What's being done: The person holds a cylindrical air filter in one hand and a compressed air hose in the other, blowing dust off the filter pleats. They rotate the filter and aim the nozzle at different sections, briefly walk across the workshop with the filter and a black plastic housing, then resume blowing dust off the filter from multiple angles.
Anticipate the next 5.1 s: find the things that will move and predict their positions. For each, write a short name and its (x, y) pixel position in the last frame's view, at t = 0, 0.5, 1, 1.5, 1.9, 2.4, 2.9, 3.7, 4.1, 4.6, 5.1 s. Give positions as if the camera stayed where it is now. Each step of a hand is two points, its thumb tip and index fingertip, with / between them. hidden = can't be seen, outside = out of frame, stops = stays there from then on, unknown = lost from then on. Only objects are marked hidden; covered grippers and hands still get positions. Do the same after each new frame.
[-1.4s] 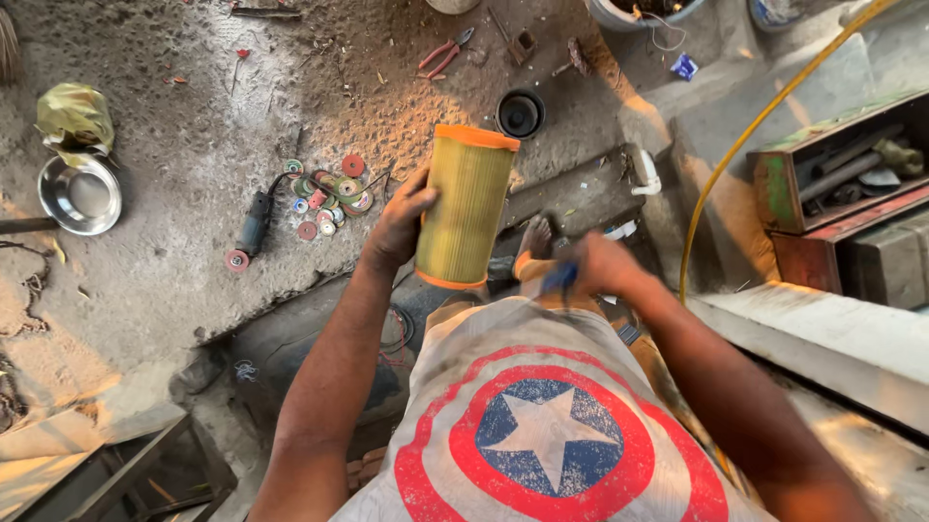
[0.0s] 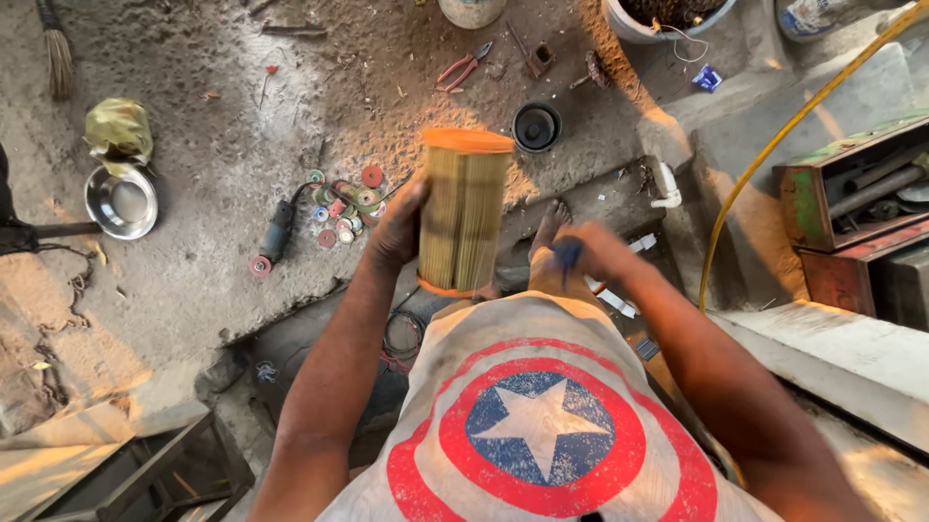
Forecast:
yellow pleated air filter with orange ends: (463, 212) (460, 205) (462, 214) (465, 219) (461, 223) (465, 232) (464, 222) (466, 229) (465, 226) stops
blue-handled screwdriver: (566, 257) (564, 260) (559, 266) (558, 269) (580, 243) (580, 247) (570, 255) (581, 241) (545, 309) stops
left hand: (420, 190)/(451, 161) (417, 195)/(446, 162) (423, 197)/(446, 171) (428, 202)/(455, 177) (425, 194)/(460, 185) (430, 202)/(465, 185) (429, 202)/(460, 175) (424, 211)/(460, 183) (424, 209)/(457, 188) (430, 209)/(456, 191) (427, 215)/(448, 184)
right hand: (554, 254)/(560, 254) (552, 261)/(561, 255) (551, 263)/(558, 259) (542, 264)/(555, 264) (562, 265)/(563, 256) (567, 264)/(569, 255) (552, 274)/(560, 263) (561, 265)/(556, 253) (561, 290)/(548, 275) (568, 295)/(557, 275) (557, 299)/(550, 276)

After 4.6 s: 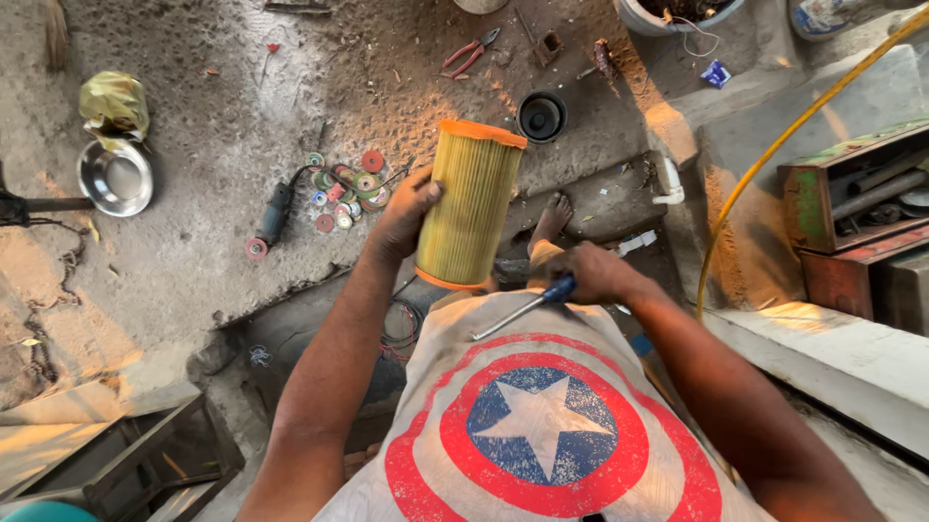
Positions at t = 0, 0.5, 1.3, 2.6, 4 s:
blue-handled screwdriver: (546, 296) (544, 301) (542, 302) (542, 299) (573, 248)
left hand: (432, 188)/(459, 172) (429, 194)/(451, 165) (425, 185)/(455, 159) (426, 175)/(457, 157) (430, 179)/(461, 147)
right hand: (568, 284)/(558, 263) (557, 287)/(550, 264) (553, 288)/(557, 275) (562, 280)/(554, 271) (559, 267)/(557, 254)

